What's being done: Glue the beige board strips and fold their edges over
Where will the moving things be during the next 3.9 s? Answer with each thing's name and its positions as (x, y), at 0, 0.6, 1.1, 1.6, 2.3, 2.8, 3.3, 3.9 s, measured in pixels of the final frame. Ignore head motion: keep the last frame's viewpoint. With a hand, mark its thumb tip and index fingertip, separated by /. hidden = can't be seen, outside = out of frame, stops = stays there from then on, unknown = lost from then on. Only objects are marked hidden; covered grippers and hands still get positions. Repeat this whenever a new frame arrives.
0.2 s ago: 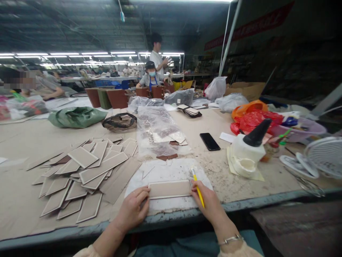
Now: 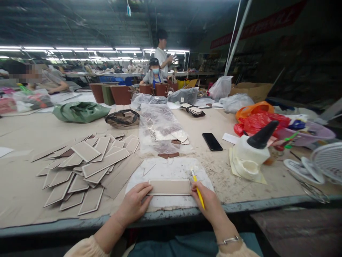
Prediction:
left hand: (150, 196)/(153, 189) (177, 192)/(179, 185) (181, 193)/(181, 188) (181, 193)/(180, 190) (183, 194)/(182, 186) (182, 192)/(181, 188) (182, 192)/(181, 185) (182, 191)/(180, 185)

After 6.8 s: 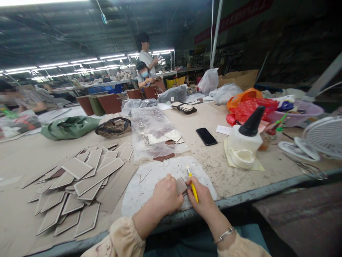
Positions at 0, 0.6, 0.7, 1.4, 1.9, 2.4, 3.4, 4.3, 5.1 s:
yellow-handled glue brush: (193, 186) (193, 186) (194, 186) (194, 185) (196, 186) (195, 189) (195, 189) (193, 190) (204, 185)
beige board strip on cream backing: (172, 191) (172, 191) (172, 191) (173, 192) (171, 196) (166, 199) (165, 200) (164, 202) (170, 198)
left hand: (179, 193)/(175, 186) (179, 193)/(175, 187) (180, 193)/(175, 186) (181, 195)/(176, 189) (162, 189)/(163, 185) (143, 222)/(144, 212) (146, 218)/(147, 203) (144, 219)/(143, 202) (142, 219)/(147, 218)
right hand: (190, 190)/(187, 186) (190, 190)/(187, 186) (191, 190)/(188, 185) (192, 190)/(189, 185) (192, 189)/(190, 186) (190, 192)/(189, 187) (189, 191)/(189, 186) (184, 191)/(188, 188) (191, 186)/(199, 181)

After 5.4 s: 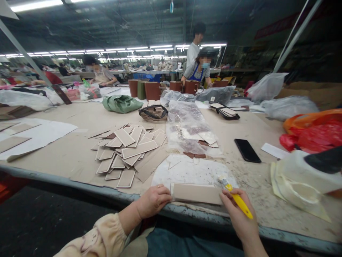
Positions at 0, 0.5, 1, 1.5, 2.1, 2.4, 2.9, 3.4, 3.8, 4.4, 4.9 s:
yellow-handled glue brush: (237, 199) (232, 196) (230, 193) (227, 192) (225, 193) (225, 193) (224, 193) (223, 193) (221, 194) (193, 202) (212, 196)
right hand: (222, 193)/(231, 193) (218, 190)/(226, 191) (218, 189)/(224, 190) (217, 190)/(220, 189) (217, 191)/(218, 189) (217, 191)/(218, 189) (216, 192)/(217, 190) (217, 192)/(216, 190) (217, 192)/(215, 190) (186, 214)/(189, 204) (204, 204)/(207, 195)

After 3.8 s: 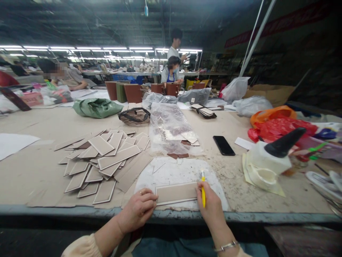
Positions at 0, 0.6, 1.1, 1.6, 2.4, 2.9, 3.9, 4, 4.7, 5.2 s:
yellow-handled glue brush: (203, 190) (178, 203) (195, 194) (222, 190) (229, 194) (218, 201) (204, 205) (204, 203) (204, 204) (207, 206)
beige board strip on cream backing: (176, 193) (178, 193) (175, 194) (181, 192) (191, 202) (197, 226) (181, 232) (180, 234) (179, 242) (183, 241)
left hand: (153, 205)/(156, 209) (155, 205)/(157, 209) (155, 205)/(156, 210) (162, 201)/(164, 187) (180, 207)/(174, 212) (182, 193)/(210, 216) (173, 194)/(195, 226) (175, 196)/(195, 231) (178, 200)/(183, 217) (181, 202)/(187, 220)
right hand: (199, 189)/(198, 188) (171, 217)/(173, 207) (188, 203)/(190, 194) (214, 189)/(215, 186) (218, 189)/(221, 190) (203, 200)/(211, 200) (194, 203)/(197, 205) (193, 204)/(198, 204) (193, 207)/(197, 207) (195, 208)/(199, 208)

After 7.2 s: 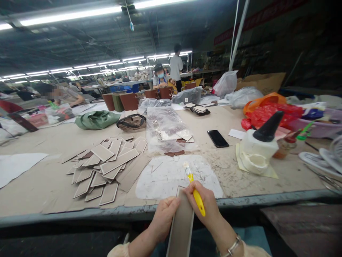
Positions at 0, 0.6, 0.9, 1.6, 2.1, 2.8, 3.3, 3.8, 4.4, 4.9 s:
yellow-handled glue brush: (196, 193) (198, 180) (173, 192) (187, 183) (170, 194) (201, 180) (196, 178) (198, 183) (194, 172) (207, 160)
beige board strip on cream backing: (182, 221) (174, 188) (175, 189) (171, 190) (176, 190) (167, 179) (99, 151) stops
left hand: (181, 198)/(185, 209) (169, 186)/(172, 186) (168, 185)/(167, 186) (160, 190)/(160, 186) (162, 189)/(159, 188) (146, 185)/(143, 185) (115, 172)/(113, 167) (128, 184)/(129, 178) (137, 180)/(141, 176) (173, 156)/(170, 155)
right hand: (186, 189)/(191, 194) (190, 182)/(191, 182) (166, 204)/(168, 195) (181, 190)/(182, 184) (163, 209)/(165, 196) (189, 186)/(194, 182) (187, 183)/(191, 180) (187, 186)/(191, 184) (186, 173)/(189, 171) (202, 159)/(200, 156)

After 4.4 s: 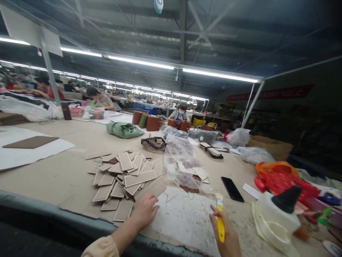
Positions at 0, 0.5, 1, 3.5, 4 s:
yellow-handled glue brush: (220, 219) (232, 211) (251, 222) (234, 235) (207, 226)
left hand: (156, 205)/(159, 202) (190, 192)/(186, 189) unknown
right hand: (212, 217)/(213, 216) (227, 208)/(222, 203) (249, 218)/(241, 212) (230, 229)/(225, 232) (204, 221)/(200, 225)

